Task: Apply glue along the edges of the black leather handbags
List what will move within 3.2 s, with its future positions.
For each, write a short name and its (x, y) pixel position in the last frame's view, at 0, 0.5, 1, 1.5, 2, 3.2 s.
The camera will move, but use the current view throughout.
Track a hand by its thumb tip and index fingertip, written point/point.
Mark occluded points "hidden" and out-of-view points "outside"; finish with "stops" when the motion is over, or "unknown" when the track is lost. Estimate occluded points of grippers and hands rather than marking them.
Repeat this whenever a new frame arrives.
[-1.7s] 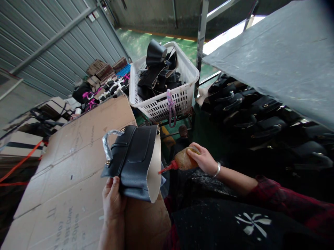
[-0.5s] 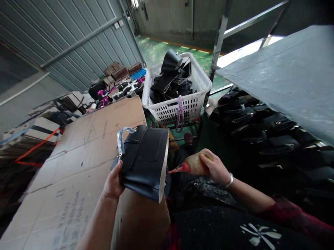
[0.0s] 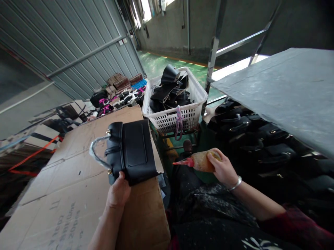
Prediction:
glue squeeze bottle with red nozzle: (201, 161) (186, 151) (185, 155) (184, 151) (186, 162) (171, 171)
black leather handbag with wrapped handle: (140, 161) (137, 155) stops
right hand: (206, 154)/(208, 155) (189, 145)/(193, 146) (186, 149)/(190, 150) (187, 144)/(190, 146) (187, 153)/(190, 156) (172, 160)/(165, 164)

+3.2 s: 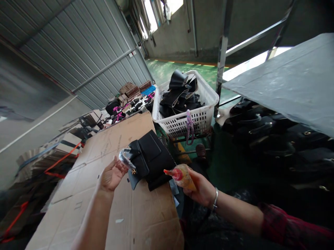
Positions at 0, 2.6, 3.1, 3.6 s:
glue squeeze bottle with red nozzle: (184, 178) (199, 159) (200, 164) (201, 162)
black leather handbag with wrapped handle: (149, 160) (138, 174) (137, 176) (137, 178)
left hand: (119, 160)/(122, 159) (129, 193)/(119, 184) unknown
right hand: (184, 167)/(177, 170) (202, 151)/(205, 154) (201, 156)/(204, 159) (205, 154)/(206, 157)

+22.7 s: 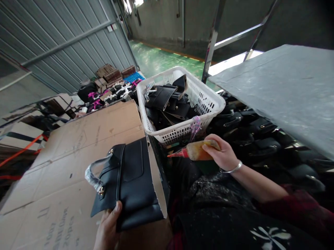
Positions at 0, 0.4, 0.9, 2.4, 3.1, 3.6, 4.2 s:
glue squeeze bottle with red nozzle: (198, 151) (183, 146) (177, 142) (177, 151) (181, 155) (177, 149) (183, 176)
black leather handbag with wrapped handle: (132, 180) (132, 188) (131, 188) hidden (133, 188) (133, 188) (133, 185)
right hand: (202, 146)/(206, 146) (185, 141)/(191, 141) (177, 137)/(182, 137) (178, 145)/(180, 146) (182, 150)/(186, 150) (178, 144)/(181, 145) (184, 166)/(187, 167)

